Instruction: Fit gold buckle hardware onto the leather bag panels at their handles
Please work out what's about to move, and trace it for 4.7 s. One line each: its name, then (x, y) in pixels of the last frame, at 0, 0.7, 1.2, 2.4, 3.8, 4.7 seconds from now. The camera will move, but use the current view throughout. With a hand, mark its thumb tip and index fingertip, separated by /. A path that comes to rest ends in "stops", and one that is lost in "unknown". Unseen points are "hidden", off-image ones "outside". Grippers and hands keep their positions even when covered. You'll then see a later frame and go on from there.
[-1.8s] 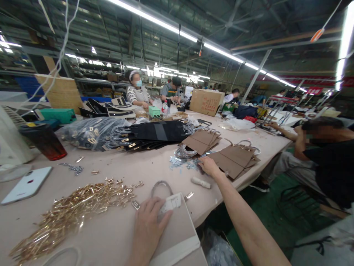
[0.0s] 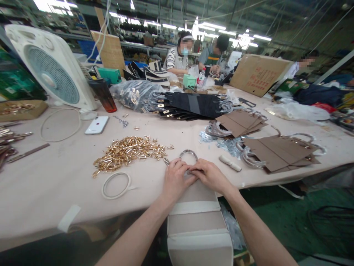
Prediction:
small silver backing plate: hidden hidden hidden (211, 147) (207, 174) (206, 172)
left hand: (196, 175)/(194, 170) (195, 176)/(193, 169) (194, 176)/(191, 169) (196, 177)/(202, 168) (211, 181)/(208, 173) (209, 179)/(205, 171)
right hand: (193, 171)/(188, 173) (194, 172)/(188, 170) (193, 170)/(190, 170) (210, 149)/(211, 146) (209, 174)/(207, 173) (207, 172)/(206, 173)

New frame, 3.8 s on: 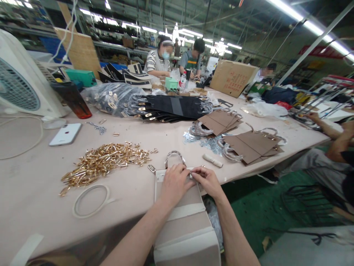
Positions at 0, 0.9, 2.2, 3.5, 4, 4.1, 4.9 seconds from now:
beige leather bag panel with handle: (184, 222) (187, 220) (183, 212) (182, 222) (183, 217) stops
small silver backing plate: hidden hidden (198, 141) (172, 178) (162, 177) (161, 178) (159, 179)
left hand: (195, 181)/(192, 173) (193, 179)/(189, 171) (190, 182)/(189, 171) (165, 184)/(164, 179) (167, 186)/(163, 174) stops
right hand: (193, 174)/(191, 173) (191, 173)/(191, 173) (197, 142)/(197, 141) (173, 181)/(171, 179) (167, 177)/(164, 179) (165, 179)/(163, 181) (163, 178)/(161, 177)

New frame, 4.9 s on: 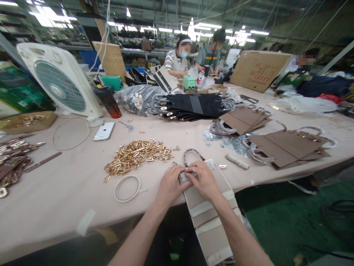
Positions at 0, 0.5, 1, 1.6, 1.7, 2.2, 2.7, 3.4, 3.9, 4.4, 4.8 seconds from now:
beige leather bag panel with handle: (209, 213) (209, 210) (210, 216) (214, 209) (214, 207) (209, 209) stops
tape-wrapped pressing tool: (237, 161) (237, 161) (237, 161) (239, 154) (238, 156) (225, 169) (219, 165) (221, 158) (211, 159) (212, 162) (212, 163)
left hand: (191, 181)/(188, 171) (190, 181)/(187, 169) (214, 182)/(215, 171) (215, 181)/(214, 170) (215, 181)/(214, 170) (214, 181)/(214, 171) (214, 182)/(213, 172) (213, 183)/(213, 175) (213, 181)/(211, 176) stops
right hand: (188, 174)/(185, 173) (214, 173)/(212, 168) (219, 185)/(214, 178) (235, 153)/(234, 152) (247, 149)/(239, 150) (240, 161)/(233, 169) (227, 155)/(223, 163) (229, 144)/(226, 153) (207, 144)/(209, 155) (221, 148)/(219, 159) (222, 149)/(220, 160)

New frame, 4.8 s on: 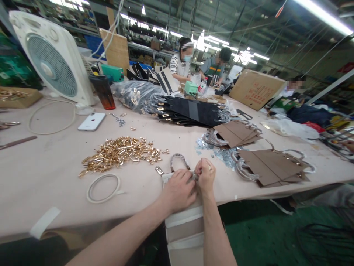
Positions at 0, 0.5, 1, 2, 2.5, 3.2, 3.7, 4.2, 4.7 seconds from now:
tape-wrapped pressing tool: (199, 174) (210, 175) (197, 182) (192, 180) (193, 182) (189, 174) (194, 171) (187, 169) (189, 176)
left hand: (196, 193)/(195, 185) (186, 186)/(187, 177) (185, 181)/(187, 178) (185, 183)/(188, 179) (185, 184)/(188, 180) (183, 183)/(186, 181) (186, 185)/(187, 176) (186, 182)/(188, 178) (188, 187)/(188, 179)
right hand: (211, 160)/(207, 172) (226, 166)/(219, 175) (211, 174)/(203, 184) (203, 170)/(198, 180) (205, 173)/(199, 183) (190, 163)/(186, 175) (204, 153)/(200, 164) (189, 151)/(188, 163) (197, 159)/(194, 171)

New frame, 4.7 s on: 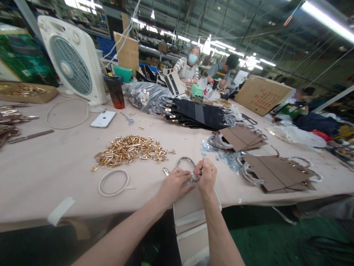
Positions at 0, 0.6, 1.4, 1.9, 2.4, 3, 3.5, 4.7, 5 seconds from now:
tape-wrapped pressing tool: (197, 175) (197, 174) (207, 180) (195, 181) (198, 175) (192, 175) (192, 176) (183, 189) (179, 189)
left hand: (194, 187)/(195, 179) (195, 188)/(195, 180) (195, 193)/(195, 178) (193, 189)/(194, 183) (194, 192)/(194, 178) (195, 188)/(193, 181) (193, 187)/(192, 182) (180, 195)/(181, 176) (180, 193)/(182, 177)
right hand: (205, 160)/(202, 171) (201, 161)/(199, 175) (216, 170)/(212, 181) (201, 172)/(198, 183) (206, 159)/(202, 170) (194, 160)/(193, 173) (194, 165)/(194, 178) (196, 180)/(190, 192) (190, 181)/(184, 192)

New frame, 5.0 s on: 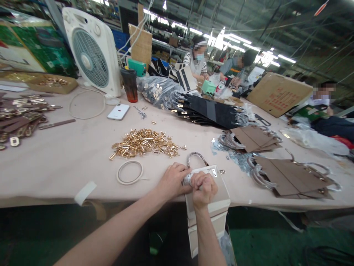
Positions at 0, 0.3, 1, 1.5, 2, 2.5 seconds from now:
tape-wrapped pressing tool: (195, 183) (191, 177) (193, 179) (194, 180) (222, 190) (254, 170)
right hand: (205, 177)/(199, 187) (202, 164)/(197, 175) unknown

